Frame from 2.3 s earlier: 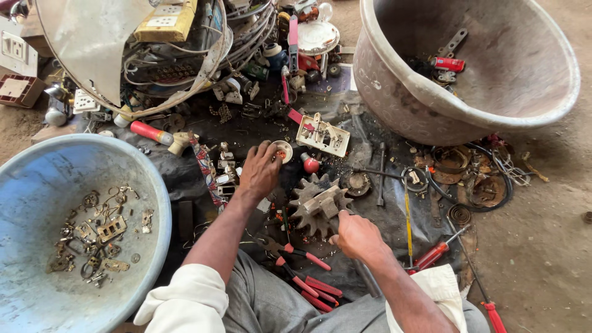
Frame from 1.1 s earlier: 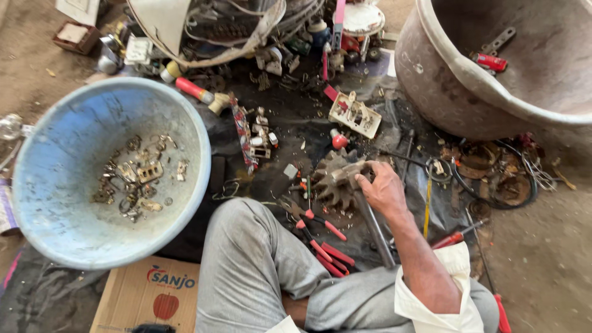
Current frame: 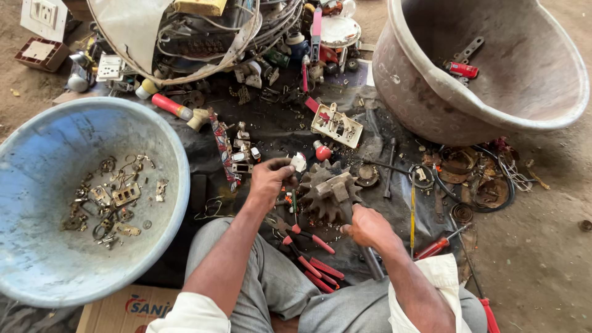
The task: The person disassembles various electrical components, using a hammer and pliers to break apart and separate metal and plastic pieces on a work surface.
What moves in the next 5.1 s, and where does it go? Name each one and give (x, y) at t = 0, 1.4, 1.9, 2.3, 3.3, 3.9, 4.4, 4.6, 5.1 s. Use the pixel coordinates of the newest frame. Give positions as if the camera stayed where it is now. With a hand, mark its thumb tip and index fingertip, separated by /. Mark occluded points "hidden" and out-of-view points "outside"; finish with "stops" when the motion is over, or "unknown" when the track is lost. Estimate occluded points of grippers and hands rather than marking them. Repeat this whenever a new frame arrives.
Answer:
hammer: (344, 202) (348, 202) (356, 183) (347, 181) (339, 181) (361, 179) (343, 188) (366, 175) (347, 173)
small white switch piece: (298, 163) (317, 179) (319, 177) (320, 179) (316, 178) (326, 182) stops
left hand: (291, 167)/(292, 162) (314, 179)/(313, 177) (320, 187)/(317, 180) (321, 187)/(319, 184) (314, 189)/(317, 183) (291, 169)/(279, 169) (305, 177)/(304, 171) (299, 174)/(298, 168) (312, 178)/(308, 171)
right hand: (343, 229)/(356, 217) (343, 215)/(350, 208) (354, 203)/(365, 182) (351, 205)/(361, 181) (344, 202)/(352, 182) (356, 204)/(365, 186) (342, 205)/(348, 198) (359, 202)/(367, 185) (344, 193)/(355, 177)

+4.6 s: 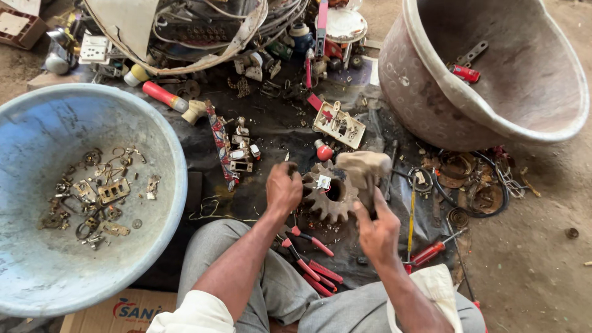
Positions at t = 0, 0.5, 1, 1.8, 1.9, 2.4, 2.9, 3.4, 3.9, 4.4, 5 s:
hammer: (366, 178) (346, 174) (360, 175) (348, 185) (345, 186) (336, 189) (356, 196) (345, 201) stops
small white switch piece: (324, 182) (324, 182) (323, 182) (316, 181) (316, 181) (321, 185) (327, 190) (333, 195) (312, 173) (292, 152) (289, 145)
red and black pliers: (293, 238) (293, 238) (293, 238) (293, 238) (293, 238) (293, 238) (293, 238) (293, 238) (293, 238) (293, 238) (316, 215)
left hand: (295, 172)/(294, 166) (308, 177)/(304, 169) (311, 189)/(314, 183) (301, 182)/(298, 167) (295, 176)/(292, 162) (293, 171)/(290, 161) (308, 170)/(311, 164) (330, 196)/(334, 184) (326, 199)/(328, 189) (295, 155)/(293, 147) (281, 139)/(290, 142)
right hand: (357, 204)/(365, 187) (342, 194)/(352, 179) (352, 199)/(361, 183) (345, 207)/(359, 187) (342, 208)/(355, 186) (339, 206)/(351, 187) (347, 211)/(348, 208) (343, 193)/(344, 183) (337, 196)/(336, 203) (307, 246)/(311, 228) (317, 240)/(311, 215)

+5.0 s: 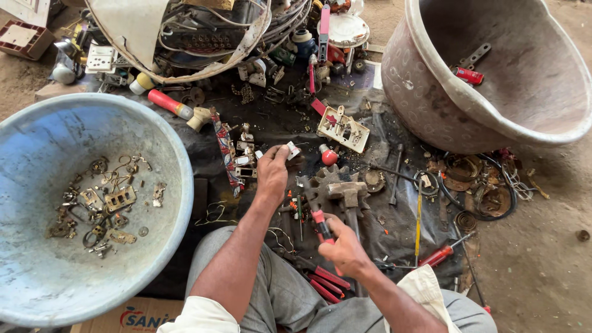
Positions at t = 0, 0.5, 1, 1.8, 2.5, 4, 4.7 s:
small white switch piece: (292, 150) (295, 163) (295, 162) (287, 150) (296, 162) (296, 156) (292, 150)
red and black pliers: (321, 220) (318, 206) (317, 200) (309, 211) (325, 199) (320, 196) (306, 217)
left hand: (284, 145)/(294, 147) (292, 156)/(291, 169) (293, 158)/(293, 167) (280, 149)/(281, 158) (293, 157)/(291, 172) (290, 152)/(290, 160) (285, 149)/(286, 157)
right hand: (323, 246)/(315, 220) (320, 231)/(318, 214) (324, 228)/(326, 211) (323, 237)/(313, 216) (328, 222)/(327, 204) (319, 223)/(319, 215) (331, 251)/(304, 231)

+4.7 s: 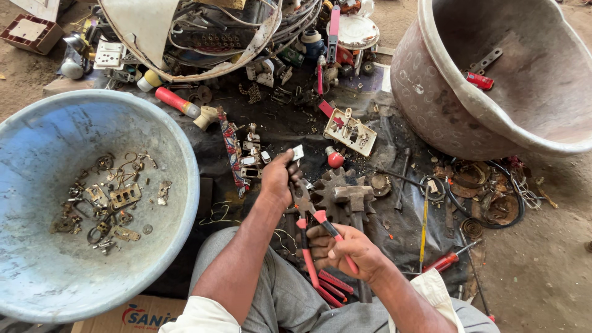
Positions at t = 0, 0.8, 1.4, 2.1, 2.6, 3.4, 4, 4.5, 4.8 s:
small white switch piece: (297, 153) (334, 187) (330, 170) (370, 211) (543, 19) hidden hidden hidden hidden
beige switchboard plate: (351, 132) (351, 132) (351, 132) (351, 132) (351, 132) (274, 145) (279, 154) stops
pink hair straightener: (328, 61) (328, 61) (328, 61) (328, 61) (328, 61) (328, 61) (326, 102) (256, 125) (263, 126)
left hand: (290, 151)/(291, 159) (326, 180)/(346, 184) (325, 165)/(328, 166) (310, 156)/(313, 156) (304, 149)/(305, 150) (276, 142)/(267, 134) (309, 152)/(311, 151) (256, 136)/(251, 132) (288, 141)/(262, 133)
right hand: (335, 256)/(309, 234) (331, 203)/(331, 196) outside (375, 207)/(369, 203) (358, 154)/(359, 147) (292, 174)/(287, 165) (333, 149)/(338, 152) (327, 154)/(329, 149) (332, 115)/(341, 106)

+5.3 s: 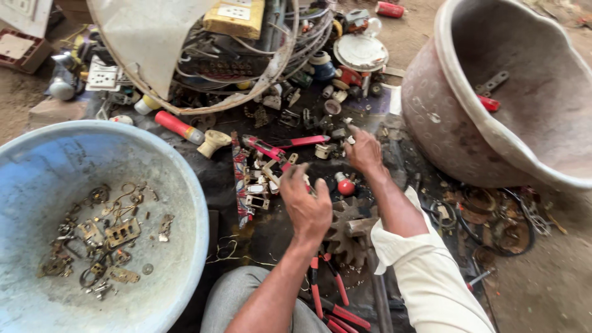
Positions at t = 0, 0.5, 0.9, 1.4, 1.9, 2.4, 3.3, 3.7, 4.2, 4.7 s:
hammer: (369, 243) (369, 243) (369, 243) (369, 243) (369, 243) (369, 243) (369, 243) (375, 244) (439, 319) (439, 319)
small grey metal socket part: (351, 139) (356, 154) (369, 201) (364, 224) (361, 221) (364, 218) (359, 212) (347, 204) (361, 224) (366, 220)
left hand: (320, 179)/(304, 163) (332, 177)/(328, 165) (356, 206)/(357, 197) (354, 211)/(359, 218) (343, 207)/(350, 212) (348, 214)/(352, 211) (345, 219)/(347, 208) (337, 208)/(337, 199) (348, 221)/(346, 217) (348, 222)/(352, 210)
right hand: (343, 139)/(348, 120) (361, 161)/(368, 146) (372, 210)/(379, 200) (378, 228)/(374, 219) (372, 230)/(372, 212) (374, 231)/(375, 215) (376, 232)/(384, 216) (363, 256)/(373, 242) (353, 240)/(365, 219) (380, 225)/(366, 217)

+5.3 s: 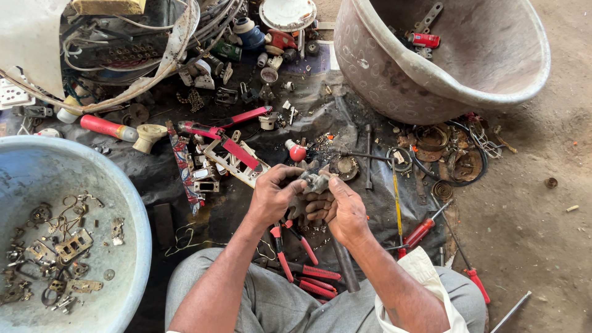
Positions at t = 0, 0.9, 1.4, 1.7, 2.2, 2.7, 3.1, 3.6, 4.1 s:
hammer: (341, 254) (341, 254) (341, 254) (341, 254) (341, 254) (341, 254) (341, 254) (327, 206) (316, 198)
small grey metal socket part: (314, 180) (315, 186) (311, 177) (307, 174) (264, 122) (280, 114) stops
small dark plug part: (266, 93) (266, 93) (266, 93) (266, 93) (266, 93) (285, 82) (292, 168) (292, 173) (295, 179)
left hand: (303, 182)/(303, 172) (303, 179)/(302, 179) (299, 180)/(299, 170) (295, 175)/(296, 165) (207, 144)/(204, 139) (237, 144)/(235, 139) (287, 171)/(289, 167) (288, 187)/(284, 182) (291, 186)/(290, 194)
right hand: (336, 179)/(318, 180) (332, 183)/(311, 194) (327, 183)/(312, 179) (307, 183)/(309, 167) (257, 137)/(260, 133) (282, 83)/(286, 81) (315, 172)/(319, 161) (335, 211)/(334, 215) (342, 211)/(351, 191)

